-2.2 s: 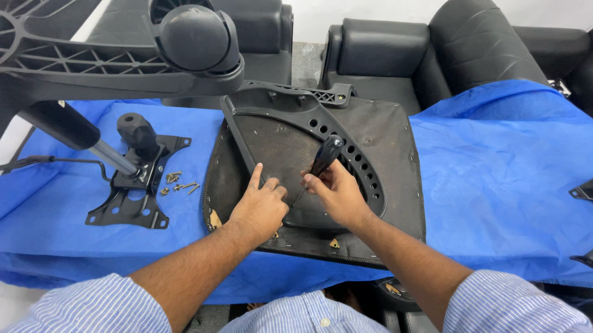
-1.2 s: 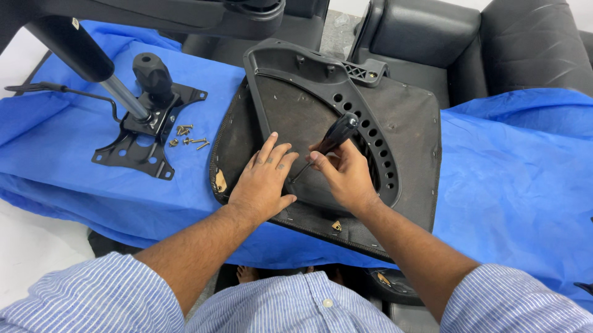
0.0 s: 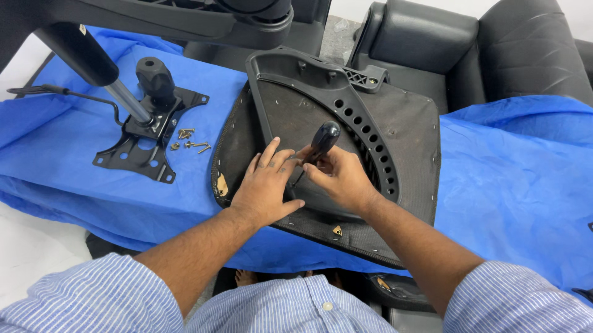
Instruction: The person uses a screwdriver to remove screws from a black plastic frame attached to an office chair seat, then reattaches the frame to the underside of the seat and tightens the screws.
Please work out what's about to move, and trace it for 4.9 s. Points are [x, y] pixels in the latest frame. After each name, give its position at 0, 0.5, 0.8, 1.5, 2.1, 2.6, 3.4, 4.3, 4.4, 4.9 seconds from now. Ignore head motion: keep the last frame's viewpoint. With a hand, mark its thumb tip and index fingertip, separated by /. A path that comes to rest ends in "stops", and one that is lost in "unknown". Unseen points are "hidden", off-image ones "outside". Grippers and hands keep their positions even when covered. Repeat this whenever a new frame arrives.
black-handled screwdriver: [315, 153] [312, 148] [311, 150] [309, 150] [314, 149] [312, 145] [299, 151] [304, 156] [305, 156] [310, 157]
left hand: [299, 205]/[294, 162] [306, 178]/[298, 169] [301, 195]/[296, 154] [292, 200]/[290, 162] [290, 203]/[289, 171] [287, 205]/[284, 177] [290, 183]/[276, 181] [283, 182]/[277, 183] [283, 182]/[277, 183] [283, 189]/[276, 186]
right hand: [306, 167]/[302, 153] [299, 162]/[306, 139] [302, 147]/[310, 134] [296, 152]/[309, 130] [306, 149]/[318, 117] [302, 137]/[319, 126] [287, 154]/[300, 146] [297, 162]/[311, 149] [300, 165]/[309, 153] [299, 165]/[311, 155]

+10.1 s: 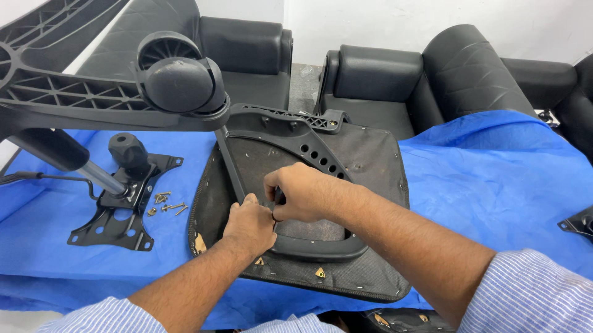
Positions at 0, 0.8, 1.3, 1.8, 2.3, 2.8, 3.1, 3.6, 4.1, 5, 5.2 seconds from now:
right hand: [277, 217]/[279, 202] [275, 214]/[275, 197] [274, 203]/[282, 189] [269, 199]/[272, 188] [274, 211]/[278, 197] [274, 210]/[278, 191] [277, 208]/[278, 190] [270, 208]/[278, 192] [271, 203]/[280, 190] [271, 200]/[283, 188] [273, 209]/[281, 192]

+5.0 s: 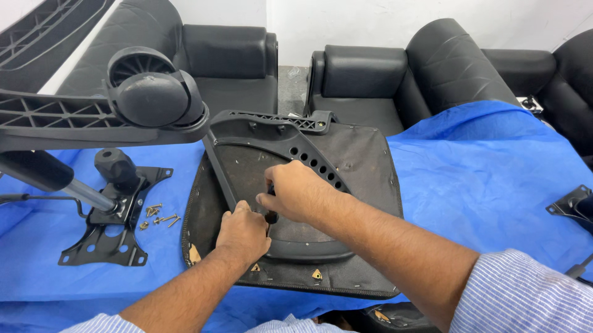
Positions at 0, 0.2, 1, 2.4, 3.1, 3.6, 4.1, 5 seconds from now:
right hand: [262, 203]/[275, 191] [265, 213]/[272, 195] [257, 204]/[274, 194] [255, 210]/[261, 194] [269, 219]/[268, 204] [270, 207]/[272, 190] [271, 218]/[267, 200] [265, 211]/[260, 189]

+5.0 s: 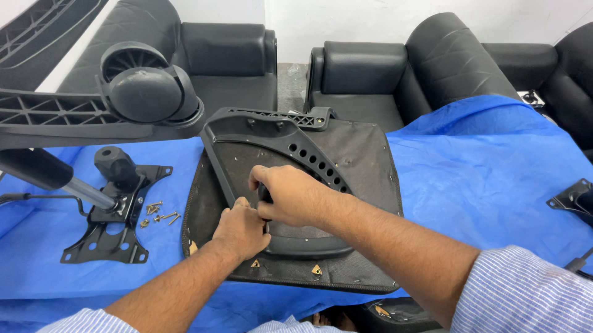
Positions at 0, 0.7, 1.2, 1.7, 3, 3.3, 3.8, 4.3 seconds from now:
right hand: [263, 209]/[258, 187] [254, 197]/[264, 190] [252, 204]/[255, 195] [265, 206]/[267, 191] [259, 201]/[271, 187] [267, 195]/[276, 181] [264, 209]/[267, 194] [269, 201]/[275, 192]

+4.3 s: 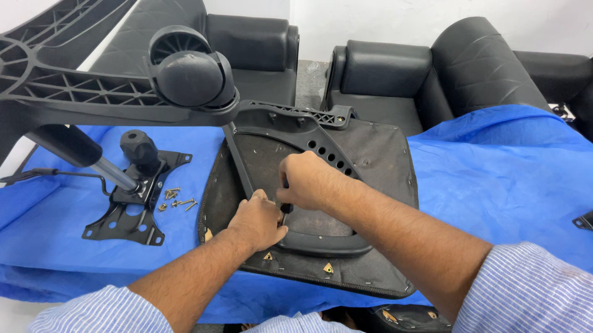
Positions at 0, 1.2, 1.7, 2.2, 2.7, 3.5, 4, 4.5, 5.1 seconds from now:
right hand: [285, 196]/[291, 188] [275, 200]/[287, 183] [283, 210]/[285, 197] [275, 200]/[284, 187] [274, 206]/[280, 185] [274, 193]/[279, 183] [254, 182]/[274, 189] [268, 174]/[271, 178] [284, 175]/[277, 192]

